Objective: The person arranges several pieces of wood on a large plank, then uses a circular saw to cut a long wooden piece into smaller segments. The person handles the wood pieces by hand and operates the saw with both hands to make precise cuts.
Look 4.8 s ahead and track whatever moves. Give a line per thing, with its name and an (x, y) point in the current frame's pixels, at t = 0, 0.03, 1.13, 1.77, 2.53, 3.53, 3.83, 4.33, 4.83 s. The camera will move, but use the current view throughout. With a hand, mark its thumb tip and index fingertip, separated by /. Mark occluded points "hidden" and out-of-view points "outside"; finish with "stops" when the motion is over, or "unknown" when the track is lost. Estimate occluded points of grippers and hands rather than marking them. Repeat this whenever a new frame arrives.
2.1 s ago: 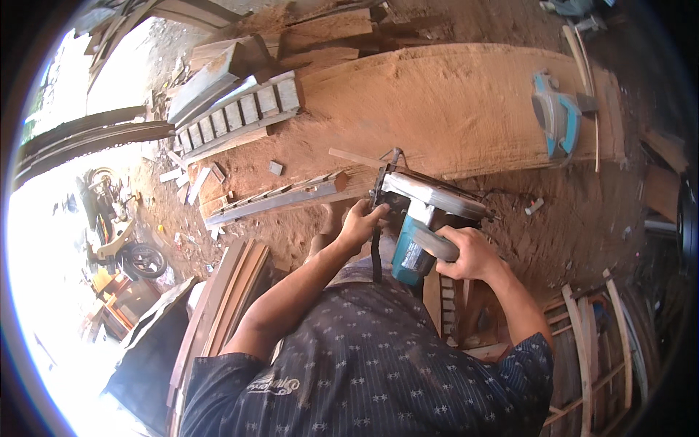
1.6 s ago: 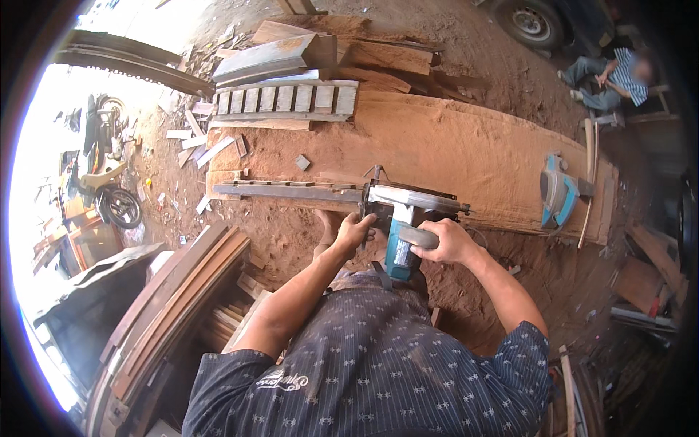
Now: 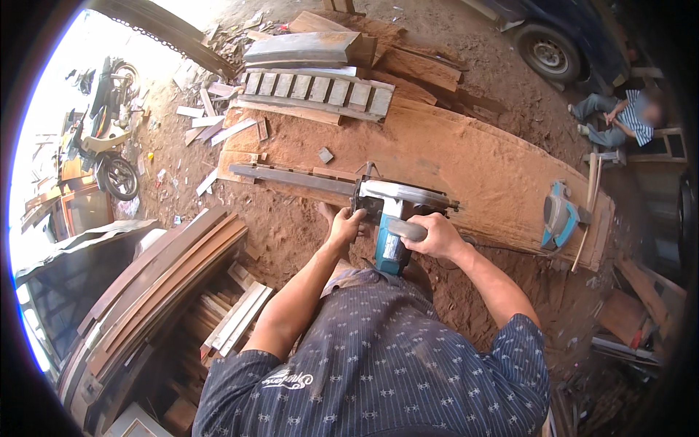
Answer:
teal and silver circular saw: (398, 216) (397, 216) (322, 200) (271, 189) (278, 172) (478, 169) (454, 171) (450, 181) (439, 183)
left hand: (363, 209)/(362, 212) (362, 209)/(361, 212) (299, 197)/(299, 199) (253, 187)/(255, 189) (250, 179)/(260, 181) (378, 178)/(376, 175) (427, 159)/(429, 154) (433, 164)/(438, 160) (390, 149)/(385, 149)
right hand: (406, 242)/(407, 229) (405, 241)/(406, 228) (322, 222)/(329, 212) (264, 210)/(270, 198) (287, 197)/(294, 181) (450, 224)/(440, 201) (443, 227)/(434, 222) (433, 237)/(426, 226) (433, 240)/(431, 239)

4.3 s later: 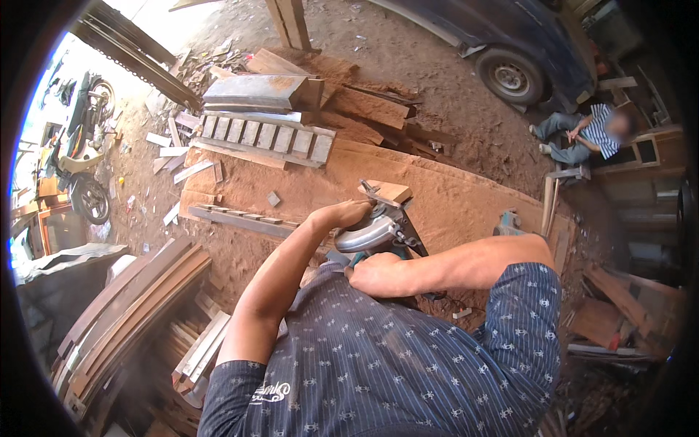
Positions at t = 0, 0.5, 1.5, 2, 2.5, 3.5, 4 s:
teal and silver circular saw: (379, 229) (372, 228) (363, 232) (356, 234) (346, 234) (449, 212) (461, 224)
left hand: (367, 210)/(375, 204) (323, 201)/(320, 199) (343, 220)/(347, 216) (331, 177)/(321, 184) (316, 196)/(312, 192) (246, 182)/(235, 181) (282, 198)/(280, 193)
right hand: (362, 283)/(357, 272) (362, 285)/(362, 283) (358, 299)/(356, 297) (345, 316)/(344, 313) (348, 315)/(347, 312) (429, 249)/(426, 228) (429, 245)/(435, 233)

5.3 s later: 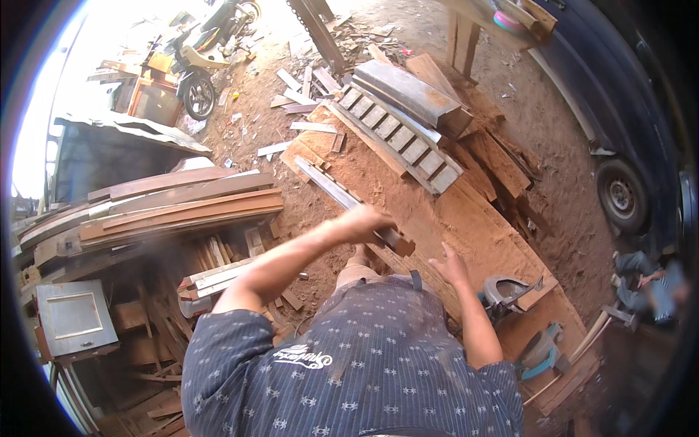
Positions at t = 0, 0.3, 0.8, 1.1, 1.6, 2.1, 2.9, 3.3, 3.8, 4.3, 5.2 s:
teal and silver circular saw: (505, 298) (505, 298) (505, 298) (505, 298) (505, 298) (499, 299) (494, 330) (446, 318) (431, 305) (452, 328) (524, 321)
long grey notched wooden piece: (349, 203) (323, 207) (353, 217) (342, 207) (334, 199) (351, 211) (351, 211) (351, 211) (351, 211) (343, 205) (348, 214)
left hand: (380, 245)/(393, 229) (281, 212)/(294, 180) (309, 247)/(297, 241) (313, 297)/(305, 295) (291, 238)/(286, 234) (288, 255)/(285, 251) (413, 279)/(412, 273) (411, 281)/(403, 276) (402, 273)/(396, 271) (400, 240)/(399, 239) (382, 251)/(384, 231)
right hand: (430, 262)/(444, 242) (394, 246)/(406, 211) (391, 258)/(399, 245) (378, 246)/(386, 235) (368, 239)/(376, 226) (466, 298)/(473, 298) (473, 348)/(479, 334) (429, 341)/(435, 330) (427, 331)/(433, 318) (444, 351)/(451, 342) (487, 328)/(501, 315)

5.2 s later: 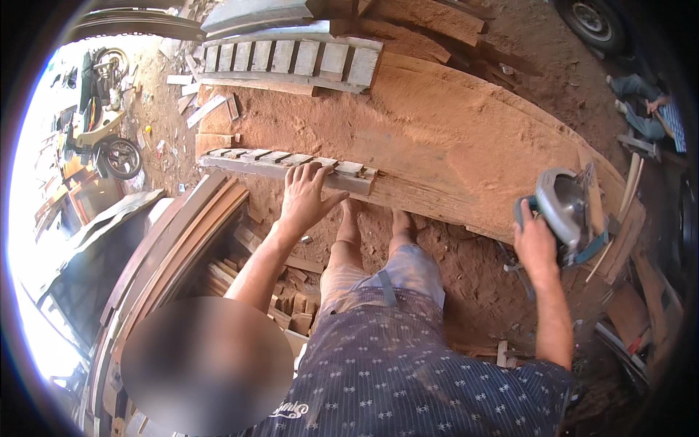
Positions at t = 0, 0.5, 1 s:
teal and silver circular saw: (562, 213) (526, 202) (527, 202)
left hand: (341, 193)/(330, 167) (356, 176)/(339, 172) (329, 177)/(325, 173)
right hand: (516, 227)/(528, 203) (493, 228)/(495, 206) (493, 227)/(495, 206)

